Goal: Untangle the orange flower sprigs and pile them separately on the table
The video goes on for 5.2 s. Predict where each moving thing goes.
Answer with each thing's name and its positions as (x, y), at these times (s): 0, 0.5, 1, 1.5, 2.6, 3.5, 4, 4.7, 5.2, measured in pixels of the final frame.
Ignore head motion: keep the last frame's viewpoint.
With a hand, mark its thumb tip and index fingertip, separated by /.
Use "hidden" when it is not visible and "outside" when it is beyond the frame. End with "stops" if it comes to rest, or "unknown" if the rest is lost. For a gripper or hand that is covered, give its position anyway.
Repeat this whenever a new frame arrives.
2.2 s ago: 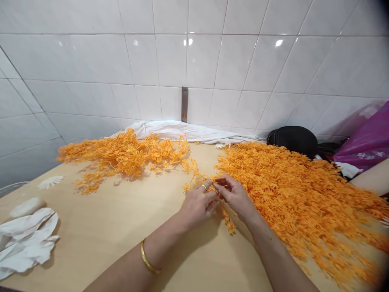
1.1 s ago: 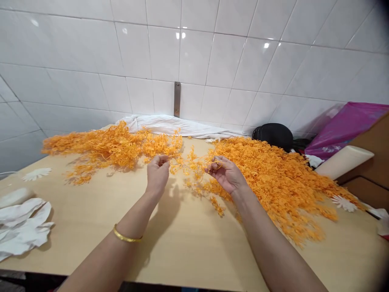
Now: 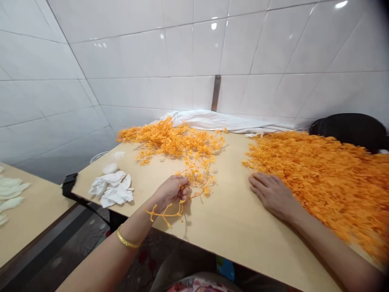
branched orange flower sprig: (188, 185) (208, 181) (226, 179) (226, 166) (234, 173) (239, 178) (237, 178) (239, 178) (234, 187)
left hand: (192, 178)/(190, 185) (210, 174)/(217, 176) (234, 167)/(235, 176) unknown
right hand: (254, 188)/(247, 181) (233, 182)/(228, 185) (238, 170)/(239, 168) (241, 181)/(249, 192) (248, 164)/(250, 164) (237, 166)/(241, 166) (279, 139)/(279, 146) (259, 173)/(263, 177) (305, 180)/(309, 192)

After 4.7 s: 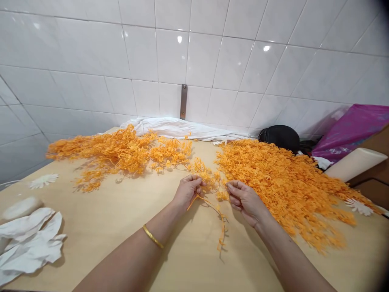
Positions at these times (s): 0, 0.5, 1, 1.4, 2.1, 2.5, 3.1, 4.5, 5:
branched orange flower sprig: (208, 193) (204, 203) (205, 195) (195, 180) (202, 191) (204, 192) (203, 194) (202, 194) (199, 193)
left hand: (203, 180)/(201, 181) (201, 190)/(199, 192) (201, 183)/(199, 180) (195, 177)/(192, 173) (206, 180)/(202, 179) (203, 179)/(199, 179) (206, 180)/(201, 181) (202, 177)/(201, 178) (195, 174)/(194, 176)
right hand: (225, 186)/(229, 189) (261, 189)/(265, 200) (241, 180)/(238, 186) (209, 184)/(204, 186) (213, 184)/(210, 189) (217, 173)/(212, 175) (228, 167)/(225, 176) (258, 167)/(263, 161) (209, 180)/(205, 175)

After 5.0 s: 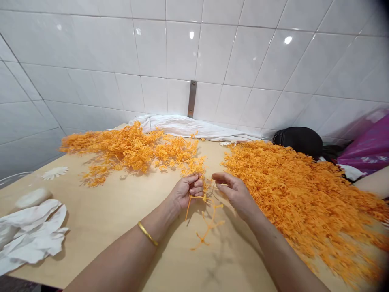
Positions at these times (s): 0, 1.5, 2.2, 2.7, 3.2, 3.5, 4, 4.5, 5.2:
branched orange flower sprig: (204, 197) (207, 209) (204, 232) (221, 260) stops
small orange flower cluster: hidden hidden (226, 233) (239, 233) (219, 255) (231, 262) (241, 261) (233, 256) (242, 236)
left hand: (201, 176)/(199, 178) (222, 195)/(222, 196) (190, 204)/(183, 198) (219, 249)/(233, 261) (225, 247)/(229, 248) (236, 250)/(236, 261) (243, 254)/(245, 267) (235, 238)/(241, 240) (232, 232)/(236, 228)
right hand: (215, 184)/(211, 178) (276, 172)/(279, 169) (231, 221)/(235, 231) (261, 241)/(251, 231) (298, 242)/(300, 244) (278, 251)/(272, 254) (255, 239)/(251, 245) (269, 237)/(261, 241) (242, 256)/(231, 250)

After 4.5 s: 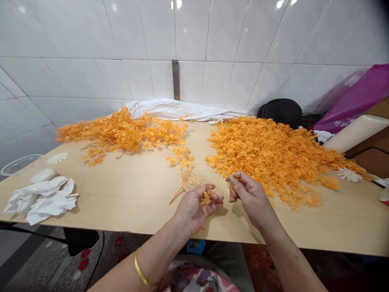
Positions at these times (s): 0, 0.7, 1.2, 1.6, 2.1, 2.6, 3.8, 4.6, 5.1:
branched orange flower sprig: (185, 177) (185, 177) (186, 182) (179, 178) (175, 190) (176, 190) (186, 196) (199, 181) (199, 180)
small orange flower cluster: (206, 198) (215, 186) hidden hidden hidden hidden hidden hidden hidden
left hand: (208, 186)/(213, 187) (209, 185)/(211, 181) (209, 186)/(211, 185) (192, 180)/(203, 188) (168, 173)/(165, 181) (171, 178)/(169, 180) (183, 182)/(180, 182) (206, 155)/(204, 156) (195, 150)/(197, 150)
right hand: (230, 179)/(226, 184) (214, 198)/(207, 196) (248, 167)/(249, 154) (202, 194)/(195, 185) (194, 210)/(187, 215) (182, 167)/(168, 163) (199, 188)/(200, 192) (204, 161)/(202, 164) (197, 152)/(198, 157)

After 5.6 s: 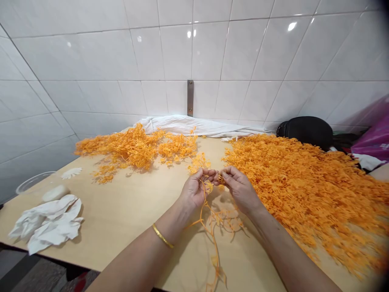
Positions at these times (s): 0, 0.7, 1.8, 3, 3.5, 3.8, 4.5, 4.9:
branched orange flower sprig: (213, 211) (211, 208) (222, 221) (223, 223) (218, 224) (217, 223) (218, 221) (224, 221)
left hand: (203, 169)/(206, 171) (203, 166)/(207, 168) (223, 186)/(222, 195) (234, 185)/(232, 193) (232, 198)/(230, 203) (231, 197)/(224, 199) (225, 196)/(218, 196) (230, 186)/(223, 186)
right hand: (222, 173)/(222, 178) (217, 175)/(216, 185) (253, 165)/(253, 176) (233, 169)/(235, 179) (224, 178)/(225, 185) (224, 184)/(227, 187) (221, 188)/(228, 194) (227, 174)/(229, 182)

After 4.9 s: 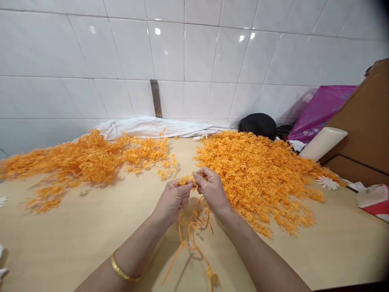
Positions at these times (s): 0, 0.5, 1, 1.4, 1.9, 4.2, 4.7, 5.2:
branched orange flower sprig: (193, 221) (196, 224) (196, 225) (201, 224) (177, 242) hidden hidden hidden
large pile of orange flower pieces: (255, 173) (255, 173) (255, 173) (255, 173) (255, 173) (260, 160) (247, 149) (247, 156)
left hand: (196, 184)/(191, 186) (203, 195)/(202, 198) (206, 196)/(194, 203) (204, 186)/(198, 194) (170, 191)/(174, 197) (210, 165)/(204, 148) (212, 162)/(202, 145) (204, 152)/(196, 148)
right hand: (194, 173)/(197, 180) (217, 159)/(218, 163) (194, 184)/(194, 190) (202, 164)/(202, 169) (226, 167)/(224, 165) (233, 189)/(245, 170) unknown

